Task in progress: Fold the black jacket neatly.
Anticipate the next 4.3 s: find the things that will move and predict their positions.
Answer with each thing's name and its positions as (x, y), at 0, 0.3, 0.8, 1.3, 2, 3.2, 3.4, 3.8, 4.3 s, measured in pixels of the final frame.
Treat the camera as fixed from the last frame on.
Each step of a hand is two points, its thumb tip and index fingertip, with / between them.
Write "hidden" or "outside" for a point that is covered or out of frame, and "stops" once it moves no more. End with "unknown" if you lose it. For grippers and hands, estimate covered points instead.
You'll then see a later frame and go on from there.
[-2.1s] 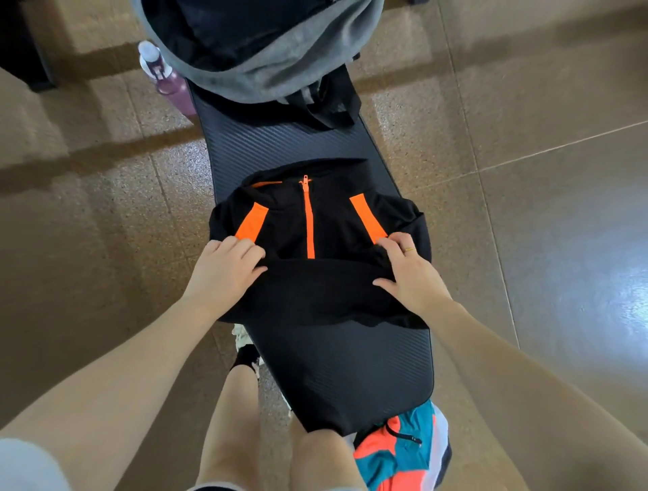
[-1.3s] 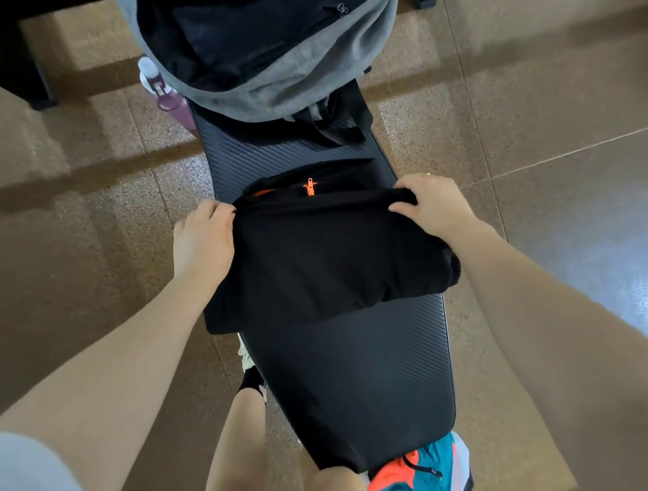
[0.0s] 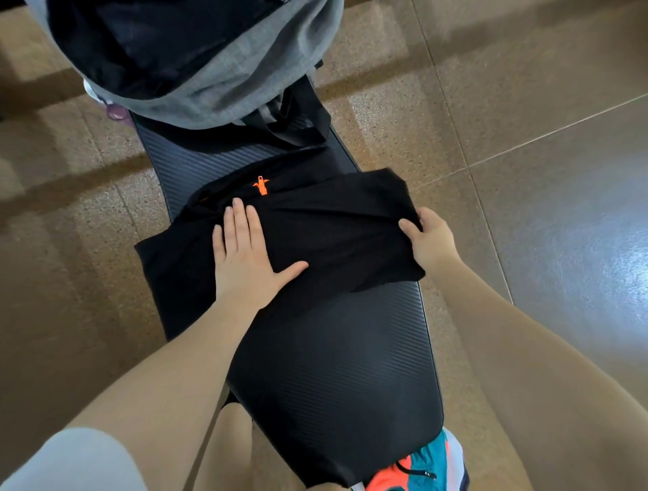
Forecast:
black jacket with orange zipper: (289, 243) (295, 240) (288, 239) (294, 245) (232, 254) (224, 254) (230, 251) (230, 257) (223, 273)
left hand: (304, 259)/(243, 203) (325, 280)/(302, 216) (327, 293)/(289, 211) (356, 296)/(350, 215) (196, 231)/(204, 225) (182, 245)/(177, 244) (188, 251)/(183, 244) (188, 251)/(166, 242) (196, 263)/(197, 252)
right hand: (405, 218)/(404, 219) (331, 223)/(342, 182) (383, 240)/(394, 207) (378, 255)/(407, 240) (201, 303)/(210, 246) (202, 297)/(184, 280) (224, 274)/(208, 260) (288, 253)/(314, 220) (266, 258)/(273, 248)

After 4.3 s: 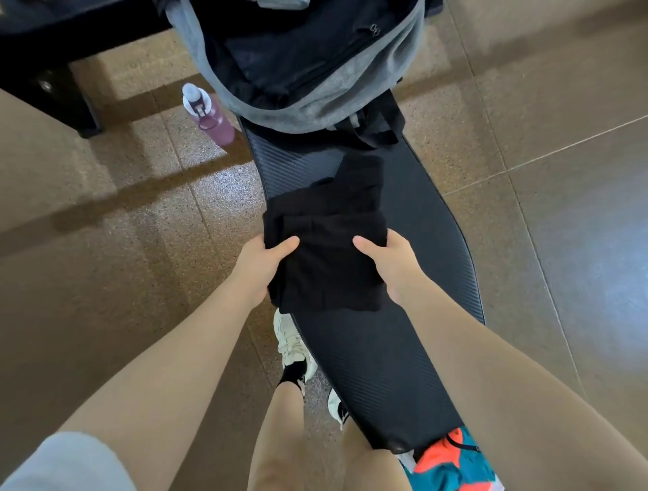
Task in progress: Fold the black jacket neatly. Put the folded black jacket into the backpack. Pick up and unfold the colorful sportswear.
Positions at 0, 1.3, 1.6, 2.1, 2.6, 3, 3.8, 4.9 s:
black jacket with orange zipper: (327, 245) (298, 5) (300, 39) (305, 28) (300, 24) (313, 21) (305, 13) (305, 13)
orange, teal and white sports shirt: (454, 466) (454, 466) (454, 466) (454, 466) (454, 466) (454, 466) (454, 466) (447, 452)
left hand: (297, 240)/(294, 233) (225, 12)/outside (248, 28)/outside outside outside outside (385, 155)/(392, 149) (490, 446)/(492, 439)
right hand: (355, 236)/(357, 230) outside outside outside outside (281, 33)/outside (438, 247)/(479, 205) (471, 453)/(485, 444)

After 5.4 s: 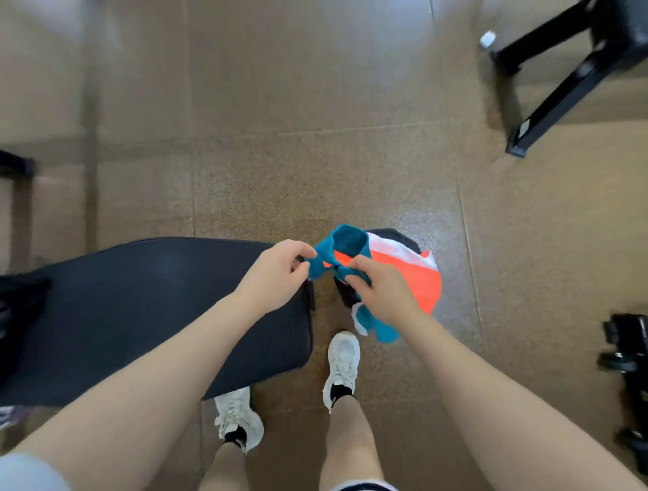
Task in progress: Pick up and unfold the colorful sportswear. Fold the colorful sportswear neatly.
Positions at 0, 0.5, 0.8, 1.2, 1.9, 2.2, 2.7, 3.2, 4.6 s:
orange, teal and white sports shirt: (380, 275) hidden hidden hidden hidden hidden outside outside (96, 305)
left hand: (304, 262)/(316, 253) (155, 481)/(156, 436) outside unknown
right hand: (347, 277)/(346, 273) outside unknown

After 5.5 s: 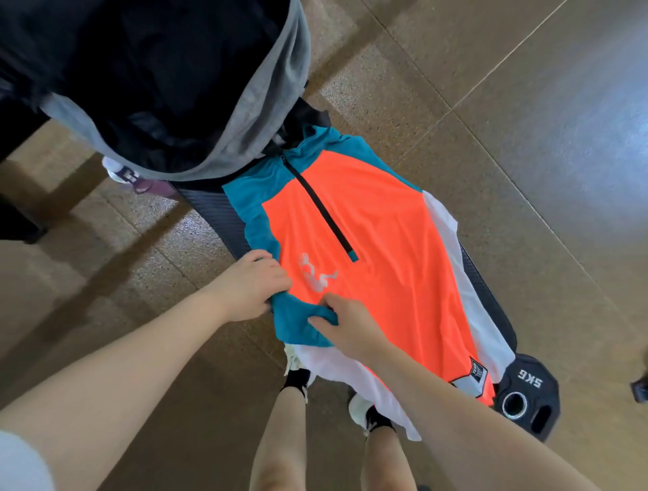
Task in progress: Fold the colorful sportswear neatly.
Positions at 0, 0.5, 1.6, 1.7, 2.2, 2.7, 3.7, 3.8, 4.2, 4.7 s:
orange, teal and white sports shirt: (370, 258) (357, 272) (375, 296) (377, 303) (380, 325) (393, 330) (413, 346) (412, 338) (401, 318) (407, 321)
left hand: (261, 310)/(273, 298) (266, 250)/(261, 249) (342, 382)/(343, 395) (345, 390)/(343, 403) (381, 431)/(375, 425) (390, 433)/(405, 421) (431, 453)/(435, 446) (397, 427)/(395, 401) (360, 364)/(339, 355) (396, 372)/(385, 342)
right hand: (313, 316)/(321, 316) (349, 229)/(344, 219) (364, 377)/(343, 352) (363, 377)/(342, 352) (393, 390)/(378, 386) (410, 422)/(409, 428) (461, 426)/(462, 433) (468, 410)/(464, 409) (407, 402)/(415, 383) (445, 402)/(455, 413)

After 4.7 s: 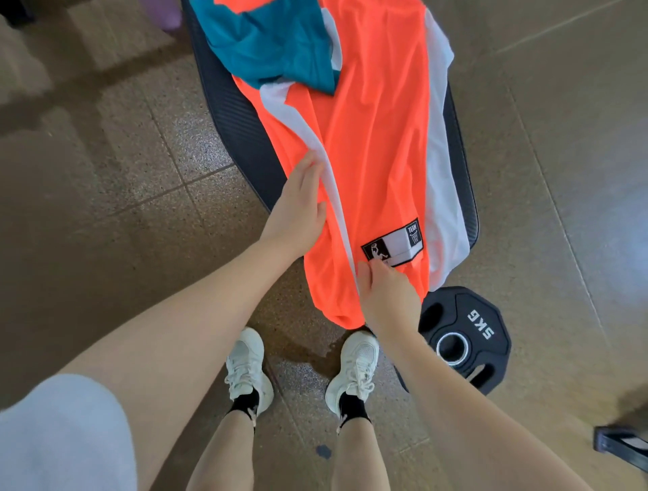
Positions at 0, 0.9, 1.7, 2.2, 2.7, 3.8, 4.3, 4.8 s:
orange, teal and white sports shirt: (352, 137) (365, 176) (395, 78) (356, 65) (346, 60) (336, 92) (337, 109) (349, 111)
left hand: (319, 200)/(318, 158) (310, 211)/(301, 176) (381, 148)/(371, 113) (372, 23)/outside (341, 47)/outside (285, 5)/outside (421, 73)/(413, 67) (438, 45)/(423, 51)
right hand: (366, 261)/(373, 281) (364, 325)/(370, 315) (556, 211)/(531, 221) (458, 35)/(451, 62) (462, 4)/outside (411, 144)/(434, 112) (455, 168)/(460, 161) (489, 169)/(497, 166)

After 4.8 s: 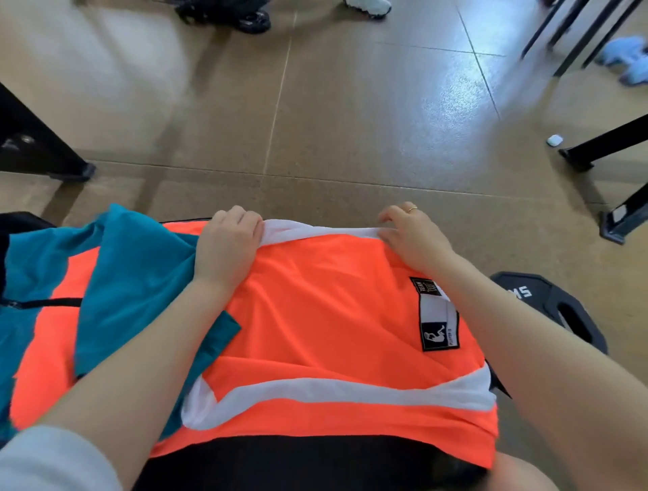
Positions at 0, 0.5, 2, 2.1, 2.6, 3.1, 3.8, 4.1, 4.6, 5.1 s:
orange, teal and white sports shirt: (258, 324) (240, 337) (266, 357) (268, 358) (268, 361) (283, 364) (267, 356) (254, 362) (249, 354) (261, 357)
left hand: (259, 220)/(251, 231) (333, 315)/(319, 314) (303, 244)/(291, 230) (311, 245)/(300, 239) (280, 280)/(293, 275) (390, 282)/(383, 271) (322, 265)/(303, 258) (328, 287)/(313, 255) (349, 332)/(346, 267) (350, 319)/(330, 258)
right hand: (384, 227)/(382, 220) (415, 359)/(414, 347) (378, 247)/(369, 231) (378, 250)/(374, 242) (460, 262)/(452, 260) (482, 325)/(472, 313) (395, 295)/(392, 275) (408, 295)/(405, 250) (445, 333)/(458, 297) (451, 299)/(447, 269)

